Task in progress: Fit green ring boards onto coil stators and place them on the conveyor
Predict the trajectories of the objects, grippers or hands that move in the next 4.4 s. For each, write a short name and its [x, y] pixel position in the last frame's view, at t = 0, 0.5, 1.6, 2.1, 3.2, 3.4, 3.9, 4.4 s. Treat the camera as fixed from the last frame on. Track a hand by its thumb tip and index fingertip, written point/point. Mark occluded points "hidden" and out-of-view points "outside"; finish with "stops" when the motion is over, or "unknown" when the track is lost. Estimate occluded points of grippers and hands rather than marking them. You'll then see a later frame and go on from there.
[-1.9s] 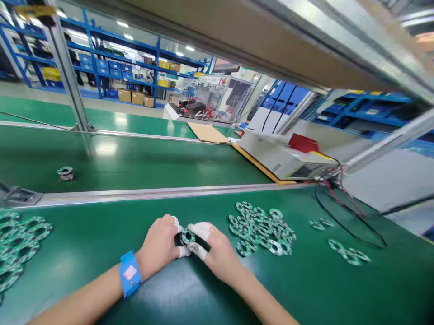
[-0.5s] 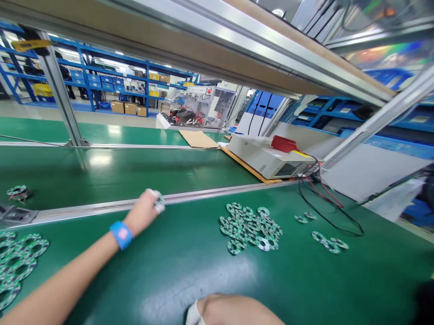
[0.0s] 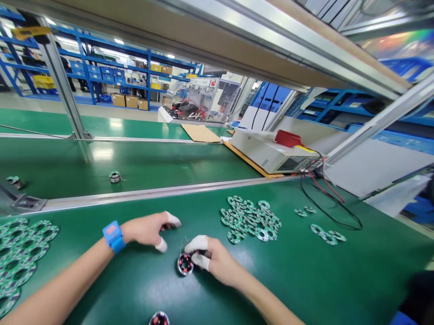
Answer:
copper coil stator: [184, 264] [178, 241] [178, 241] [175, 238] [175, 238] [181, 240] [182, 242] [152, 223]
green ring board: hidden hidden [198, 215] [181, 224] [174, 231] [182, 233] [183, 238] [139, 214]
copper coil stator: [159, 320] [159, 320] [159, 320] [159, 320] hidden hidden hidden [175, 271]
left hand: [164, 245]/[179, 223] [169, 256]/[185, 222] [176, 219]/[182, 217] [184, 252]/[179, 234] [171, 248]/[179, 238] [173, 246]/[181, 251] [178, 255]/[185, 245] [128, 184]/[126, 174]
right hand: [190, 261]/[183, 258] [192, 253]/[191, 238] [202, 215]/[202, 213] [189, 232]/[188, 220] [177, 244]/[174, 232] [181, 249]/[176, 229] [192, 247]/[186, 244] [177, 282]/[164, 269]

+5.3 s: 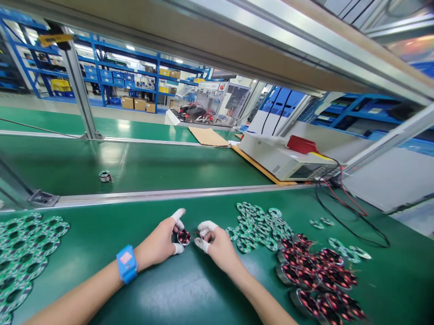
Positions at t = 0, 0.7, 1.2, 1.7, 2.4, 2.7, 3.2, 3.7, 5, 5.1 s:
copper coil stator: [182, 237] [184, 239] [187, 244] [184, 241] [183, 244] [185, 242] [192, 243] [139, 175] [98, 181] [98, 181]
green ring board: [231, 233] [231, 233] [217, 233] [198, 227] [188, 241] [188, 239] [191, 239] [140, 172] [97, 177] [97, 177]
green ring board: hidden hidden hidden hidden hidden hidden hidden hidden [249, 246] [241, 243]
left hand: [180, 249]/[185, 212] [181, 249]/[193, 222] [184, 231]/[191, 224] [192, 256]/[188, 237] [187, 250]/[180, 244] [186, 250]/[181, 243] [185, 253]/[191, 260] [146, 184]/[145, 182] [182, 253]/[200, 244] [179, 251]/[200, 238]
right hand: [196, 242]/[192, 232] [186, 272]/[184, 278] [220, 231]/[210, 225] [195, 235]/[194, 223] [190, 248]/[183, 233] [186, 250]/[181, 235] [194, 250]/[185, 233] unknown

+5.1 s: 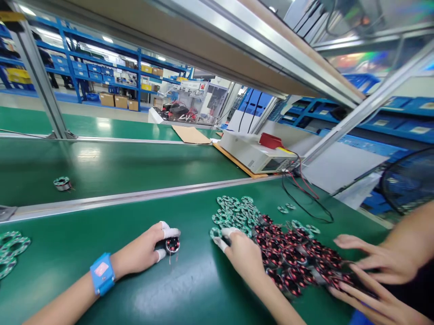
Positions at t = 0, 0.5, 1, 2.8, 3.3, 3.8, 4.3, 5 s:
copper coil stator: [172, 244] [162, 240] [164, 239] [110, 181] [95, 181] stops
green ring board: [216, 234] [169, 223] [168, 235] [109, 176] [94, 177] stops
green ring board: hidden [213, 212] [213, 212] [213, 212] [213, 212] [200, 218] [181, 226] [175, 232]
left hand: [161, 250]/[181, 235] [173, 230]/[170, 239] [173, 253]/[167, 247] [117, 178]/[115, 172] [177, 249]/[186, 235] [171, 245]/[180, 238] [176, 225]/[176, 236] [181, 242]/[170, 241]
right hand: [220, 237]/[222, 239] [177, 237]/[176, 220] [179, 248]/[175, 233] unknown

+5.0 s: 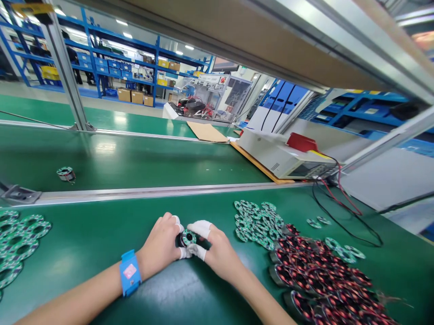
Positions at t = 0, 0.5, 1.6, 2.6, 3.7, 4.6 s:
copper coil stator: [184, 240] [185, 240] [192, 242] [109, 174] stops
green ring board: [189, 237] [189, 236] [191, 237] [108, 170] stops
green ring board: hidden hidden hidden hidden [219, 238] [188, 241]
left hand: [194, 247]/[181, 244] [193, 245]/[181, 242] [183, 254]/[190, 259] [170, 234]/[185, 204] [178, 240]/[190, 230] [185, 252]/[182, 249]
right hand: [191, 246]/[185, 230] [190, 243]/[186, 228] [190, 247]/[185, 231] [197, 254]/[190, 229] [223, 238]/[218, 226] [191, 249]/[188, 234]

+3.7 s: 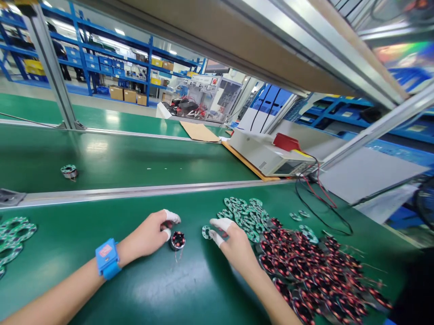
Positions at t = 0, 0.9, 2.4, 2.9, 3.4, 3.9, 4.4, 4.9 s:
copper coil stator: [178, 240] [174, 240] [191, 243] [177, 194] [159, 190] [130, 182] [81, 170] [81, 170]
green ring board: [207, 232] [172, 232] [197, 238] [176, 190] [154, 184] [124, 177] [83, 166] [83, 166]
bunch of copper coil stators: hidden hidden [288, 288] [288, 288] [288, 288] [275, 300] [178, 293] [168, 305]
left hand: [169, 236]/[181, 227] [176, 248]/[173, 245] [168, 253]/[176, 252] [171, 212]/[170, 206] [245, 243]/[234, 228] [290, 257]/[286, 255] [155, 287]/[164, 261] unknown
right hand: [213, 233]/[208, 222] [182, 245]/[179, 231] [183, 249]/[176, 233] outside/[306, 298] outside/[376, 297] outside/[309, 280] unknown

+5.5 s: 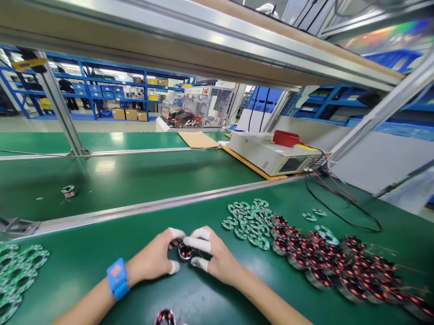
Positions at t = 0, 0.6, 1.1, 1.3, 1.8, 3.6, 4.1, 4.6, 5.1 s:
green ring board: hidden hidden [205, 234] [205, 234] [186, 250] [185, 252] [188, 249] stops
left hand: [172, 262]/[184, 240] [180, 264]/[195, 249] [191, 261]/[188, 243] [191, 266]/[186, 252] [189, 258]/[181, 256] unknown
right hand: [193, 259]/[182, 243] [215, 247]/[207, 244] [217, 237]/[209, 228] [209, 245]/[203, 223] [183, 258]/[182, 242] [180, 269]/[179, 244] [191, 262]/[182, 244] [196, 248]/[194, 248] [203, 277]/[200, 281]

